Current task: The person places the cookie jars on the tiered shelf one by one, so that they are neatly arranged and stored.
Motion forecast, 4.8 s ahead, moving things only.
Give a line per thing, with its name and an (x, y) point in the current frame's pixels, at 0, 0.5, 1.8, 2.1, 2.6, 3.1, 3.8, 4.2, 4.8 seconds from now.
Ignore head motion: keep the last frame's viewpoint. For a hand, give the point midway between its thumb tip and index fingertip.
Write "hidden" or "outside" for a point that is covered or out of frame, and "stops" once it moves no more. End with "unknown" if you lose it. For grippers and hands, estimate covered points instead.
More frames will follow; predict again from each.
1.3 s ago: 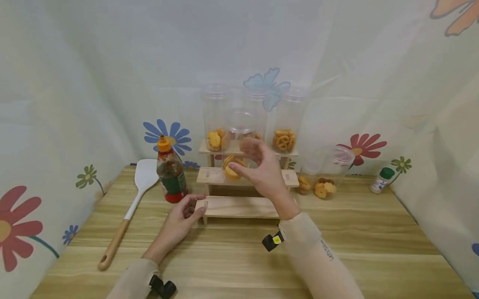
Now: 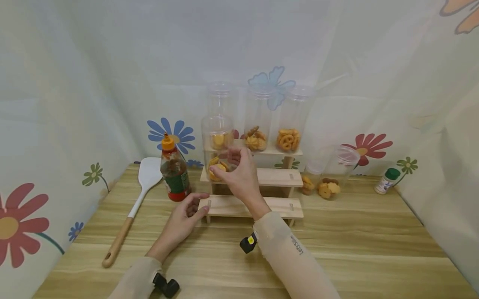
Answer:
right hand: (216, 159) (216, 159) (284, 147) (322, 141) (351, 145) (342, 158) (335, 168) stops

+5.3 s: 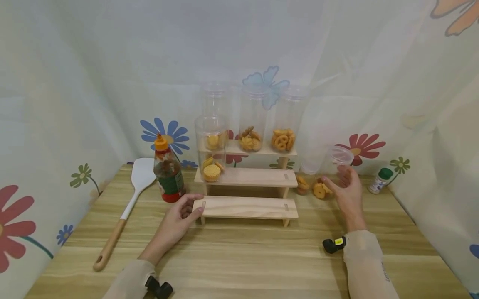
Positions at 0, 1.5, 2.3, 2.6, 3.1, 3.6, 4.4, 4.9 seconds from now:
tall clear jar of flower-shaped cookies: (332, 173) (348, 156) (316, 152) (295, 155) (263, 152) (253, 153) stops
right hand: (326, 169) (338, 151) (308, 151) (287, 155) (257, 151) (249, 152) (252, 156) (274, 152)

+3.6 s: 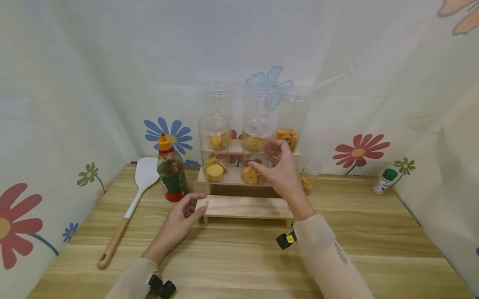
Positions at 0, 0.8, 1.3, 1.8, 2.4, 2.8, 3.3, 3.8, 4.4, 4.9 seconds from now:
small clear cookie jar: (309, 178) (309, 178) (309, 178) (309, 178) (309, 178) (309, 178) (310, 178) (310, 178) (313, 177) (324, 164)
right hand: (252, 152) (254, 156) (277, 152) (310, 152) (315, 163) (309, 169) (306, 172) (302, 176) (304, 174) (313, 162)

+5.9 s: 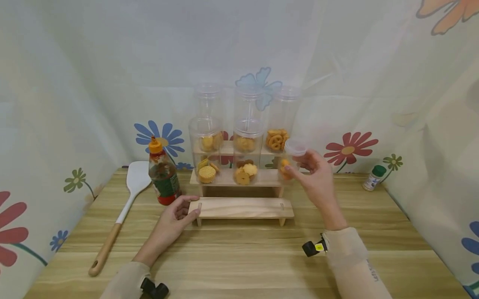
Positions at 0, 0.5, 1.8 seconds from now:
small clear cookie jar: (291, 161) (284, 163) (281, 160)
right hand: (285, 159) (280, 161) (276, 165)

